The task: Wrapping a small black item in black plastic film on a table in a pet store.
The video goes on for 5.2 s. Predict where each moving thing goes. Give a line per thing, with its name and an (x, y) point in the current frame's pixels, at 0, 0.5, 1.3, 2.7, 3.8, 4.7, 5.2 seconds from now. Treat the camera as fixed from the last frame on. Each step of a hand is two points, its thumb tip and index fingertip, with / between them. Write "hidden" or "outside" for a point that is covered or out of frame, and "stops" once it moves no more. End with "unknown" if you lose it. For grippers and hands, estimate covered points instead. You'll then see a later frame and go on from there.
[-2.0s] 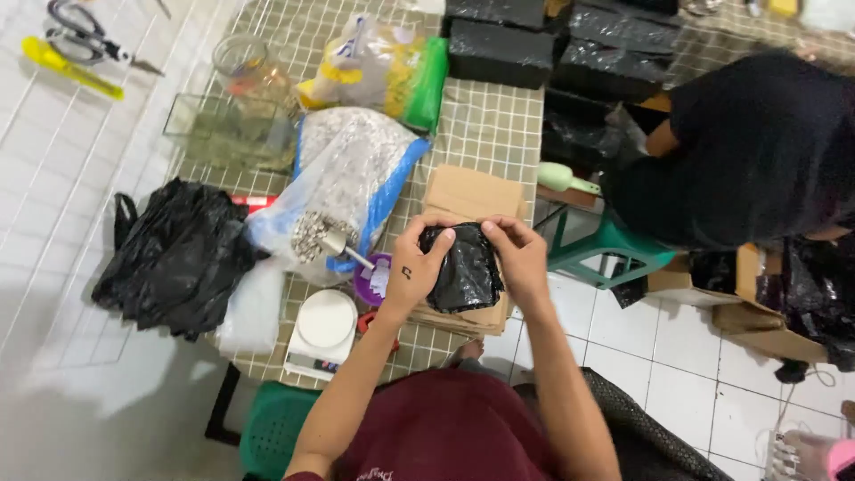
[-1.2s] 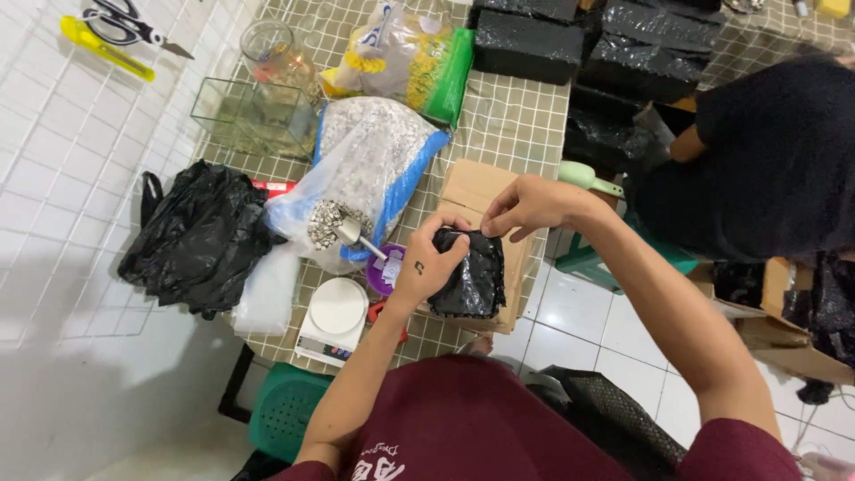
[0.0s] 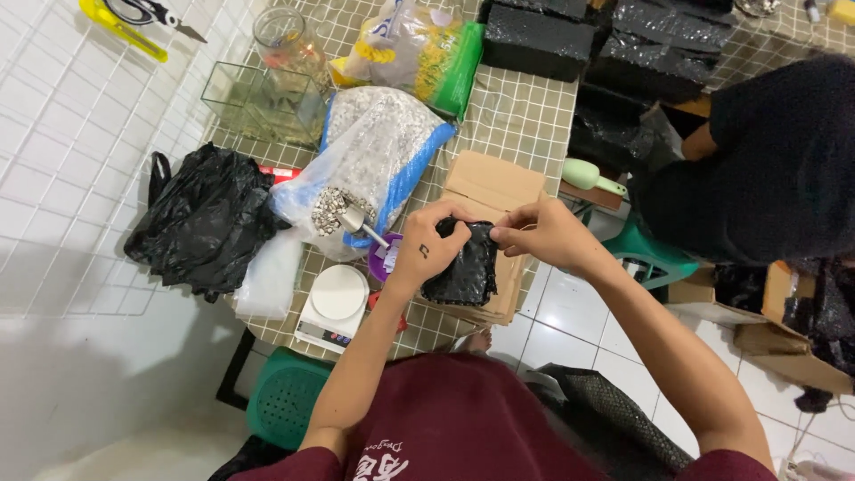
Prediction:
black plastic-wrapped box: (461, 265) (467, 264) (465, 263) (467, 244) (465, 237) stops
left hand: (464, 218)/(477, 216) (470, 219)/(476, 222) (491, 221)/(477, 221) (497, 205)/(483, 201) (502, 227)/(510, 219) (504, 234)/(511, 224) (497, 234)/(508, 222)
right hand: (493, 239)/(497, 234) (501, 233)/(503, 232) (503, 231)/(508, 238) (501, 241)/(505, 234) (504, 243)/(500, 246) (497, 255)/(504, 247) (489, 257)/(500, 245)

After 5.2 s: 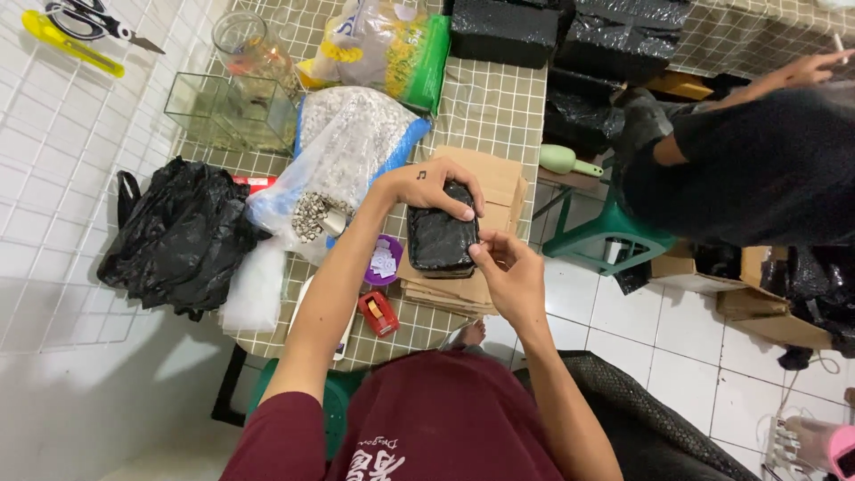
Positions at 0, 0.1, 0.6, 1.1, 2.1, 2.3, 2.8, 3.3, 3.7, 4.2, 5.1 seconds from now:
black plastic-wrapped box: (444, 231) (443, 232) (441, 234) (445, 234) (475, 251) (476, 252) (487, 253) (489, 257) (484, 254) (485, 255) (477, 253)
left hand: (478, 226)/(487, 212) (478, 226)/(487, 213) (467, 195)/(483, 195) (466, 190)/(480, 189) (498, 217)/(497, 214) (497, 216)/(497, 215) (499, 222)/(505, 220) (498, 223)/(502, 224) (500, 229)/(497, 222) (503, 232)/(497, 224) (509, 229)/(492, 222)
right hand: (472, 249)/(482, 236) (470, 250)/(480, 236) (468, 247)/(477, 232) (480, 241)/(482, 228) (512, 208)/(509, 200) (515, 219)/(511, 218) (511, 225)/(512, 222) (513, 230)/(524, 234) (510, 228)/(513, 225) (512, 228)/(516, 229) (507, 244)/(503, 247)

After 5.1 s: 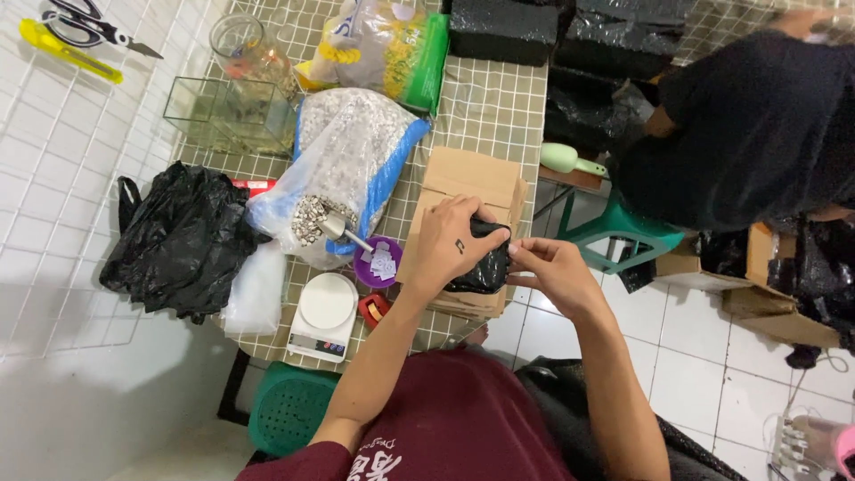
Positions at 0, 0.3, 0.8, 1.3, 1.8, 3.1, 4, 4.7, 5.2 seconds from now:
black plastic-wrapped box: (476, 258) (472, 258) (460, 249) (457, 251) (443, 248) (439, 250) (441, 250) (439, 243) (435, 243)
left hand: (508, 234)/(490, 227) (509, 233)/(489, 227) (517, 229)/(519, 229) (494, 211)/(494, 218) (471, 197)/(473, 204) (474, 217)/(475, 217) (477, 221)/(477, 221) (441, 215)/(449, 188) (419, 239)/(421, 218)
right hand: (506, 249)/(502, 252) (506, 250)/(508, 250) (508, 250)/(509, 240) (494, 245)/(500, 235) (487, 233)/(485, 231) (485, 238)/(481, 226) (484, 246)/(492, 243) (482, 244)/(488, 239) (477, 243)/(486, 225)

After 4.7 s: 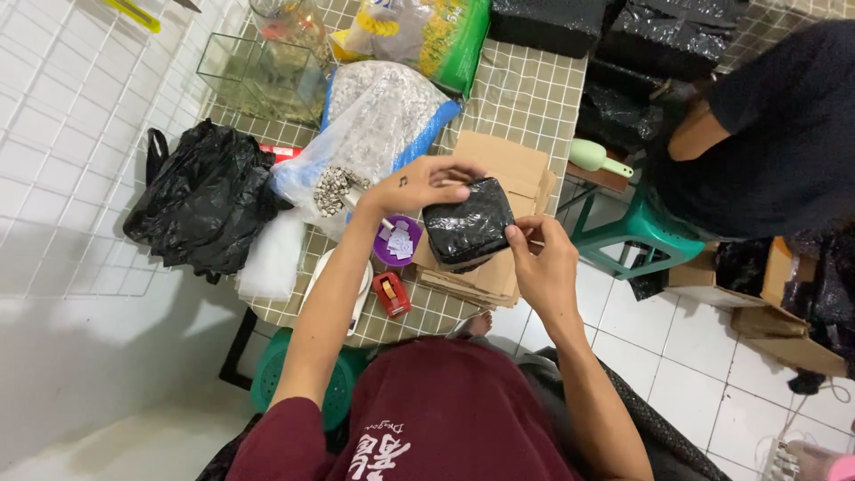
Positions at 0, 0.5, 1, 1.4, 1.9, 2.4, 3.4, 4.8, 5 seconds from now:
black plastic-wrapped box: (468, 223) (464, 223) (465, 224) (479, 225) (491, 247) (504, 250) (506, 252) (492, 252) (491, 251)
left hand: (474, 195)/(484, 169) (449, 216)/(454, 195) (436, 199)/(450, 186) (441, 226)/(453, 200) (484, 228)/(481, 202) (507, 235)/(508, 206) (508, 237)/(516, 211) (530, 224)/(540, 220) (529, 225)/(536, 223)
right hand: (511, 229)/(517, 224) (506, 227)/(517, 210) (503, 236)/(502, 215) (518, 221)/(512, 192) (519, 226)/(524, 218) (516, 215)/(519, 213) (517, 211)/(528, 222) (530, 243)/(528, 225) (531, 253)/(529, 250)

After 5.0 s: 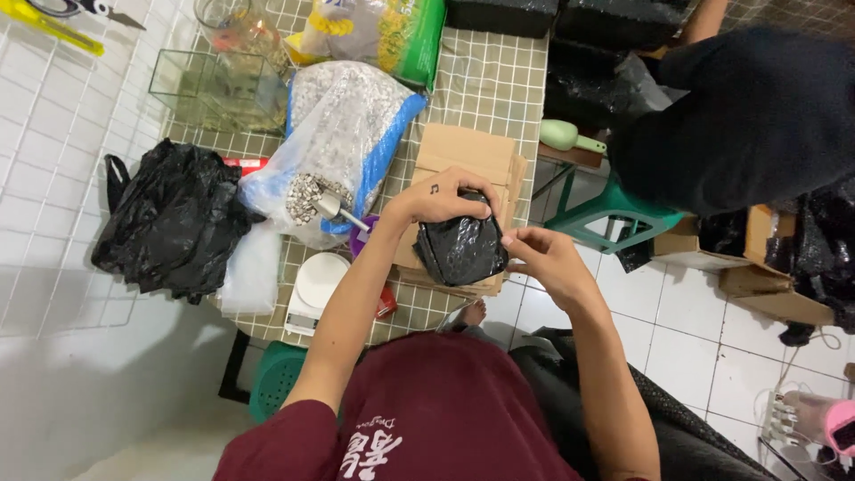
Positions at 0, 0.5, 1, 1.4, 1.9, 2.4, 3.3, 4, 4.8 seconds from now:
left hand: (495, 213)/(502, 211) (496, 218)/(503, 216) (478, 201)/(485, 194) (476, 220)/(479, 178) (496, 240)/(499, 222) (496, 239)/(501, 229) (501, 245)/(509, 228) (496, 250)/(499, 229) (496, 252)/(497, 232)
right hand: (501, 241)/(501, 238) (500, 247)/(504, 245) (504, 225)/(501, 212) (492, 219)/(487, 206) (502, 228)/(500, 219) (506, 230)/(504, 231) (507, 231)/(513, 237) (501, 236)/(497, 246) (508, 241)/(509, 247)

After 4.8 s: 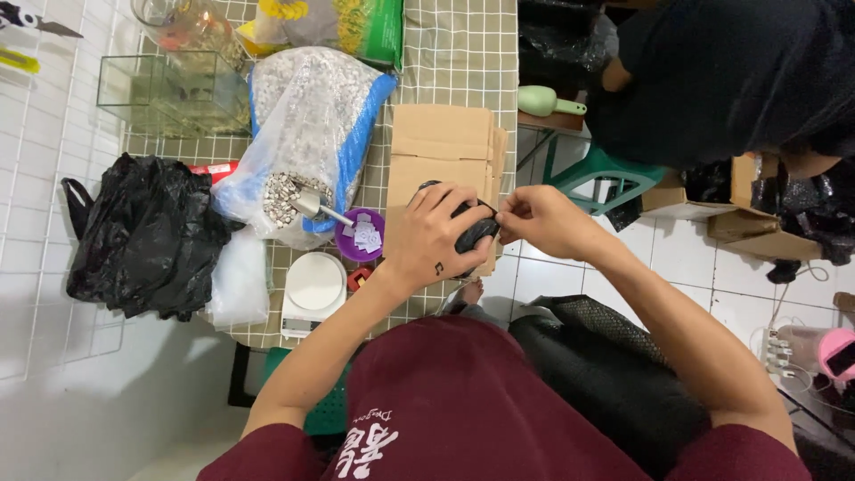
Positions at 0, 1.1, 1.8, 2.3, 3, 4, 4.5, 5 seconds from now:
black plastic-wrapped box: (457, 227) (453, 229) (451, 229) (443, 226) (446, 229) (448, 224) (457, 219) (468, 211)
left hand: (487, 234)/(485, 214) (484, 235)/(489, 212) (474, 212)/(478, 206) (473, 203)/(481, 190) (454, 180)/(460, 175) (385, 202)/(400, 174) (399, 257)/(405, 211) (362, 279)/(363, 211)
right hand: (497, 221)/(499, 226) (495, 229)/(500, 219) (498, 215)/(515, 208) (496, 206)/(486, 194) (485, 209)/(486, 196) (516, 247)/(506, 200) (456, 268)/(476, 217) (512, 226)/(472, 203)

